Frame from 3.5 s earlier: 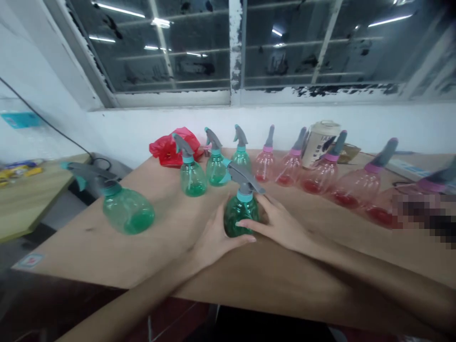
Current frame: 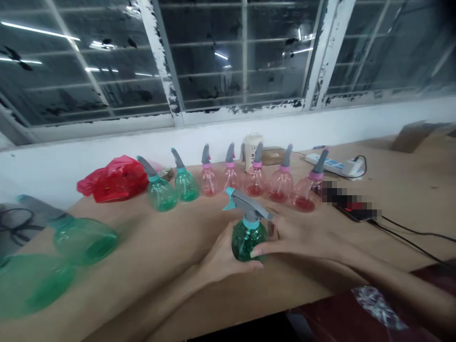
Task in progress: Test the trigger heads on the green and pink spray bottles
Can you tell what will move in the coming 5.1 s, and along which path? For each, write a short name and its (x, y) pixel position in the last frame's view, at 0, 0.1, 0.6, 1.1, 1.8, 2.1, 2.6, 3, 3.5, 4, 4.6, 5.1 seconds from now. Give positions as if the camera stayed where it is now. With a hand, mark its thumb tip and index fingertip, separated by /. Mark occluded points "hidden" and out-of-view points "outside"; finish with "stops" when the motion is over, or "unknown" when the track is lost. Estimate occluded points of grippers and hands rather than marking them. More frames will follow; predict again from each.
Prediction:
green spray bottle: (249, 236) (248, 236) (232, 224) (235, 228) (239, 232) stops
left hand: (261, 269)/(249, 222) (262, 270)/(250, 222) (243, 249)/(228, 201) (247, 256)/(230, 203) (250, 261)/(234, 205) (249, 257)/(236, 206) (249, 258)/(237, 207) (249, 259)/(238, 210) stops
right hand: (253, 253)/(247, 221) (253, 246)/(245, 210) (207, 206)/(203, 198) (211, 209)/(206, 199) (215, 207)/(218, 209) (216, 208)/(211, 200) (215, 211)/(210, 200) (216, 209)/(211, 201) (216, 208)/(217, 208) (217, 210)/(212, 196) (215, 209)/(212, 203) (215, 209)/(216, 208)

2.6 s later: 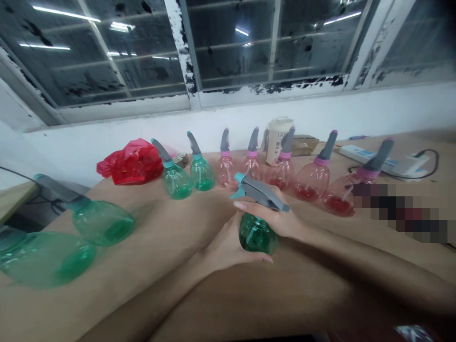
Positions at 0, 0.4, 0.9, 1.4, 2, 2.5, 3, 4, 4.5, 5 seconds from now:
left hand: (274, 263)/(260, 203) (275, 266)/(261, 205) (276, 267)/(260, 207) (275, 266)/(260, 207) (275, 267)/(261, 205) stops
right hand: (238, 207)/(231, 193) (239, 205)/(232, 194) (239, 203)/(240, 203) (240, 205)/(234, 188) (239, 205)/(234, 197) (239, 205)/(239, 203) (241, 207)/(237, 189) (239, 211)/(241, 210) (239, 211)/(234, 192) (241, 209)/(238, 195)

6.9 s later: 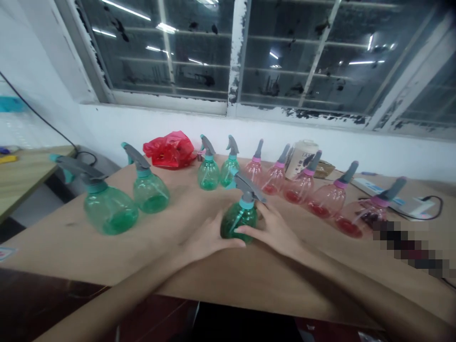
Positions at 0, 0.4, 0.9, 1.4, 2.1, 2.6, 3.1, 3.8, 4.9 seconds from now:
green spray bottle: (240, 219) (198, 196) (186, 183) (183, 181) stops
green spray bottle: (208, 172) (208, 172) (208, 172) (208, 172) (208, 177) (236, 207) (275, 236) (276, 216) (282, 224)
left hand: (244, 244)/(238, 207) (166, 247)/(167, 234) (164, 247)/(166, 237) (162, 245)/(164, 237) (159, 243)/(158, 235) (178, 240)/(176, 230) (285, 266)/(278, 219) (283, 238)/(276, 199) (296, 250)/(287, 207)
right hand: (240, 230)/(245, 203) (185, 200)/(201, 183) (173, 186)/(190, 167) (183, 178)/(194, 166) (202, 166)/(212, 163) (233, 200)/(242, 187) (286, 238)/(286, 219) (274, 197)/(271, 179) (271, 203)/(270, 194)

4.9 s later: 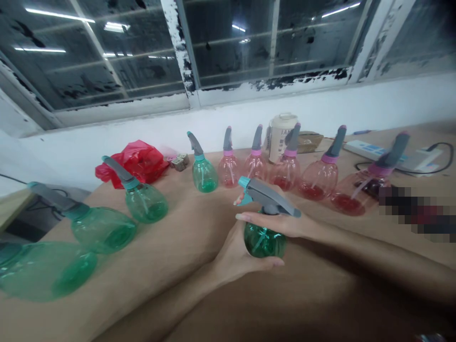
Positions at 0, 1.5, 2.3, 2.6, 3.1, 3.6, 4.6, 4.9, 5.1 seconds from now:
right hand: (239, 219)/(238, 204) (244, 212)/(236, 194) (243, 210)/(240, 199) (245, 212)/(242, 174) (244, 216)/(236, 188) (242, 216)/(239, 201) (245, 214)/(241, 191) (245, 215)/(240, 195) (245, 217)/(242, 199)

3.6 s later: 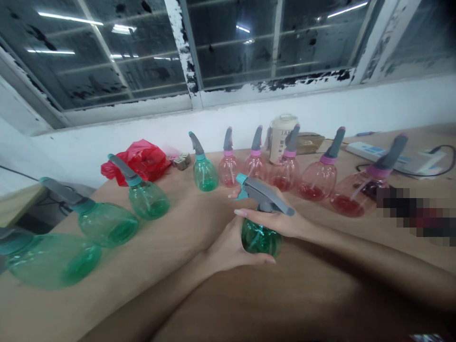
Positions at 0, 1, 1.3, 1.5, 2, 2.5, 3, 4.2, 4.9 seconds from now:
green spray bottle: (261, 233) (262, 233) (262, 233) (262, 233) (263, 234) (263, 233) (262, 234) (256, 231) (194, 211)
left hand: (276, 265)/(263, 212) (276, 266)/(265, 208) (275, 266)/(263, 209) (275, 267)/(262, 209) (279, 269)/(267, 207) (276, 269)/(262, 208) (276, 268)/(262, 208) (267, 264)/(258, 216) (180, 268)/(175, 234)
right hand: (238, 214)/(236, 199) (241, 212)/(238, 190) (241, 213)/(238, 193) (242, 214)/(239, 197) (238, 210)/(241, 206) (241, 214)/(235, 190) (242, 214)/(233, 192) (243, 231)/(246, 205) (179, 217)/(198, 194)

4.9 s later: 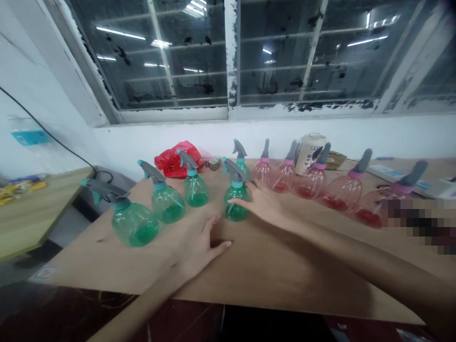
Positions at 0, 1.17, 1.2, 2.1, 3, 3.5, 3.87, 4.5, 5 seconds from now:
green spray bottle: (237, 199) (218, 177) stops
green spray bottle: (242, 167) (239, 171) (238, 173) (240, 178) (279, 216) (304, 222) (299, 217) stops
left hand: (228, 241)/(222, 216) (207, 249)/(205, 232) (207, 248)/(205, 232) (203, 245)/(201, 234) (273, 246)/(258, 208) (318, 247)/(299, 206) (313, 243)/(295, 200) (309, 240)/(294, 197) (310, 241)/(295, 196)
right hand: (231, 200)/(241, 186) (217, 171)/(230, 168) (220, 170)/(231, 168) (240, 168)/(243, 163) (279, 206)/(280, 201) (302, 212)/(296, 196) (288, 196)/(283, 184) (287, 194)/(281, 178) (286, 190)/(284, 190)

